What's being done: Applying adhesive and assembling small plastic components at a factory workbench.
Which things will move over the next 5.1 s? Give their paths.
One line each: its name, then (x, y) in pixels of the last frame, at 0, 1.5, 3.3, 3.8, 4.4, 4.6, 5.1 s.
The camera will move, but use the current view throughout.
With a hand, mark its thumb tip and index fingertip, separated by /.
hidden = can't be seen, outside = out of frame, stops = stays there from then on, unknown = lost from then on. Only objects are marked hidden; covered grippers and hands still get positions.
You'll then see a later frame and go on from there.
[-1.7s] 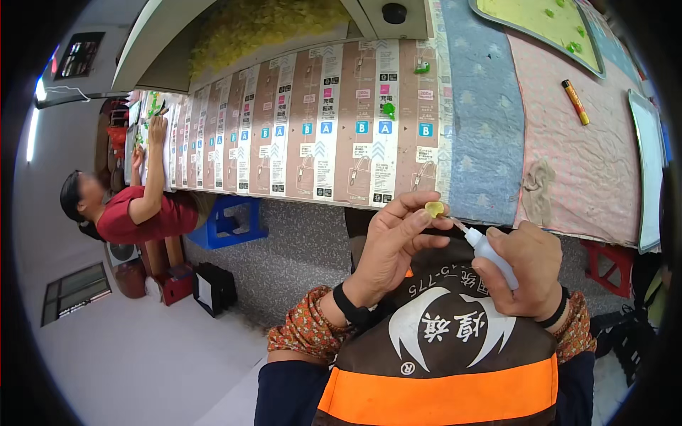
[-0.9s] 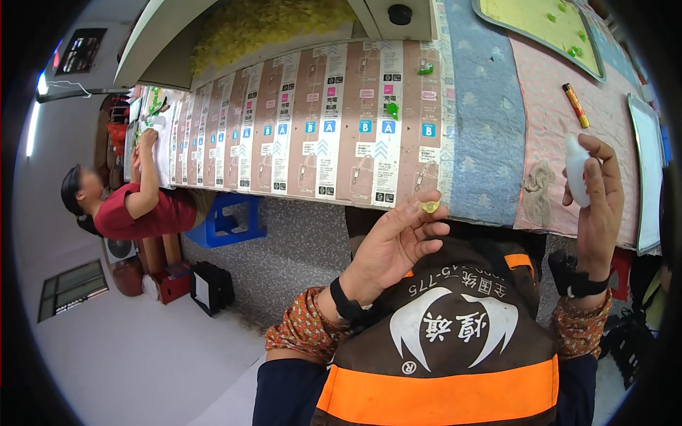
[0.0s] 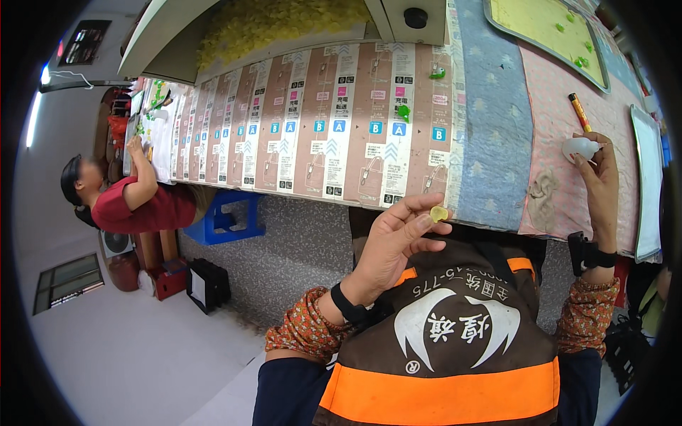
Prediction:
small yellow plastic shell: (439, 214) (409, 204) (438, 205) (415, 204) (383, 200) (388, 196) (404, 198)
beige wiping rag: (543, 197) (543, 197) (480, 197) (503, 146) (505, 144) stops
left hand: (426, 216)/(437, 197) (392, 205)/(408, 192) (424, 208)/(437, 191) (402, 205)/(415, 191) (369, 197)/(386, 185) (372, 193)/(389, 182) (389, 197)/(407, 184)
right hand: (579, 156)/(583, 137) (542, 196)/(543, 168) (495, 183)/(489, 170) (515, 122)/(511, 104) (441, 84)/(432, 63) (449, 90)/(440, 72) (489, 183)/(481, 172)

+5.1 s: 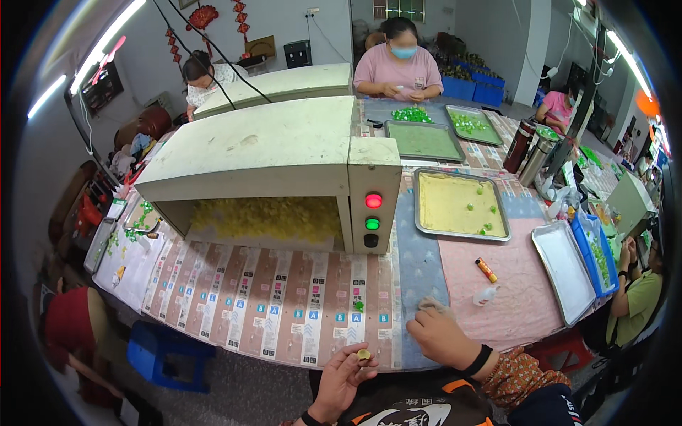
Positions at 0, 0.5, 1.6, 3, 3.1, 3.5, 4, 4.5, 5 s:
small yellow plastic shell: (363, 355) (392, 351) (394, 355) stops
green and white plastic figure: hidden (417, 325) (391, 354) stops
left hand: (353, 355)/(364, 346) (382, 354)/(390, 342) (390, 362)/(391, 348) (395, 368)/(391, 355) unknown
right hand: (421, 334)/(415, 329) (428, 327)/(428, 322) (407, 360)/(405, 356) (407, 364)/(407, 360) stops

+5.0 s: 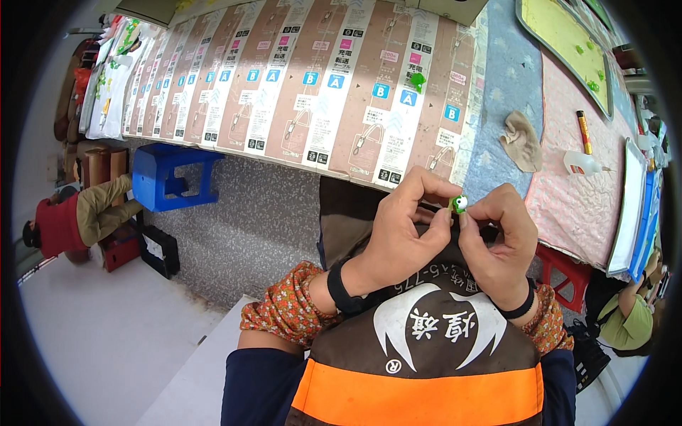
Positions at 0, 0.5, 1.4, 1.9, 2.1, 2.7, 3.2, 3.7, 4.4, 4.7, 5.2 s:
small yellow plastic shell: (454, 202) (457, 202) (454, 207) (452, 211) (456, 211) (466, 214) (459, 219) (457, 225) (459, 246) (461, 249) (461, 258)
green and white plastic figure: (458, 203) (461, 203) (457, 208) (456, 212) (459, 214) (468, 209) (462, 211) (458, 220) (461, 241) (464, 245) (464, 254)
left hand: (449, 214)/(454, 188) (448, 204)/(455, 189) (447, 219)/(459, 195) (444, 220)/(459, 198) (449, 225)/(465, 201) (454, 227)/(469, 198) (450, 225)/(454, 198) (447, 228)/(448, 209) (452, 242)/(448, 229) (456, 245)/(449, 231) (455, 253)/(448, 237)
right hand: (472, 218)/(476, 218) (473, 216)/(479, 218) (472, 224)/(475, 218) (470, 233)/(473, 218) (476, 227)/(481, 219) (475, 221)/(490, 199) (471, 222)/(476, 198) (466, 230)/(468, 217) (467, 251)/(472, 243) (469, 256)/(473, 249) (469, 263)/(475, 258)

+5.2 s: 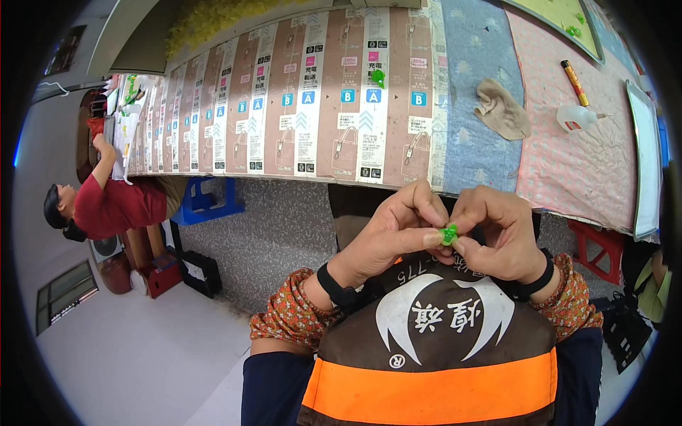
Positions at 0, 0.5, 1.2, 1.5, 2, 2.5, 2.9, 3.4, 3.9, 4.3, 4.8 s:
small yellow plastic shell: (448, 237) (442, 247) (459, 252) (465, 253) (478, 257) (477, 246) (477, 245) (475, 243) (475, 236) (463, 203) (453, 194)
green and white plastic figure: (450, 233) (444, 242) (463, 233) (459, 232) (480, 252) (481, 239) (480, 238) (479, 236) (478, 229) (465, 199) (457, 193)
left hand: (439, 233)/(432, 219) (437, 242)/(429, 225) (450, 231)/(444, 219) (450, 229)/(440, 220) (466, 252)/(454, 239) (467, 236)/(456, 230) (466, 232)/(456, 227) (465, 230)/(456, 226) (462, 224)/(456, 222) (450, 200)/(453, 187) (444, 197)/(448, 180)
right hand: (457, 242)/(462, 236) (456, 255)/(454, 248) (478, 255)/(476, 238) (470, 247)/(472, 235) (492, 266)/(497, 257) (487, 250)/(497, 241) (488, 249)/(498, 238) (487, 244)/(496, 234) (486, 240)/(495, 230) (479, 211)/(482, 203) (476, 206)/(478, 194)

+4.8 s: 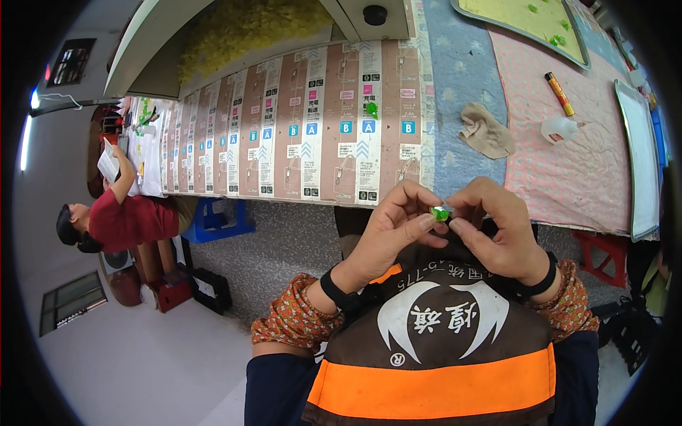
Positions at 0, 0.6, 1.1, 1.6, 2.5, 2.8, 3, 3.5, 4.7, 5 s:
left hand: (431, 217)/(435, 202) (429, 213)/(437, 207) (426, 211)/(434, 205) (425, 213)/(432, 200) (429, 226)/(429, 198) (435, 230)/(433, 204) (436, 231)/(434, 204) (439, 231)/(435, 203) (427, 220)/(428, 213) (427, 222)/(430, 216)

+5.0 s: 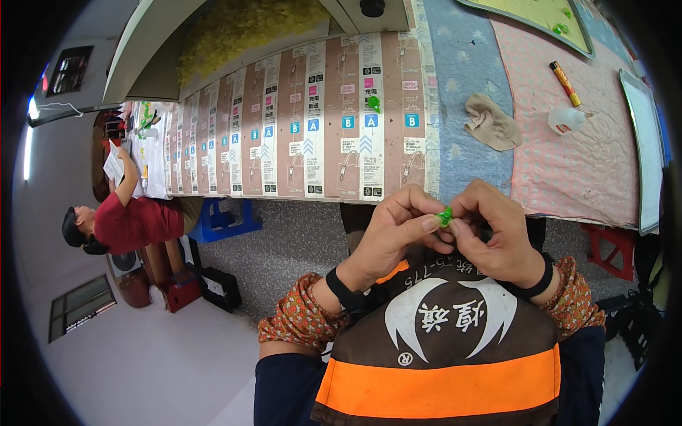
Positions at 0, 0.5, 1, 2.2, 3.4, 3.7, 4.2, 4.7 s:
small yellow plastic shell: (443, 220) (438, 230) hidden (459, 229) (561, 21) (530, 14) stops
green and white plastic figure: (445, 216) (441, 227) (452, 228) (461, 225) (559, 20) (530, 13) stops
left hand: (433, 217)/(437, 211) (424, 225)/(425, 218) (430, 220)/(435, 211) (439, 210)/(445, 199) (386, 179)/(391, 174) (388, 178)/(394, 173) (379, 171)/(386, 166) (246, 87)/(257, 94)
right hand: (458, 223)/(461, 215) (449, 232)/(452, 226) (458, 239)/(466, 227) (468, 230)/(471, 215) (564, 32)/(565, 28) (551, 38)/(547, 30) (565, 57)/(562, 48) (600, 98)/(596, 86)

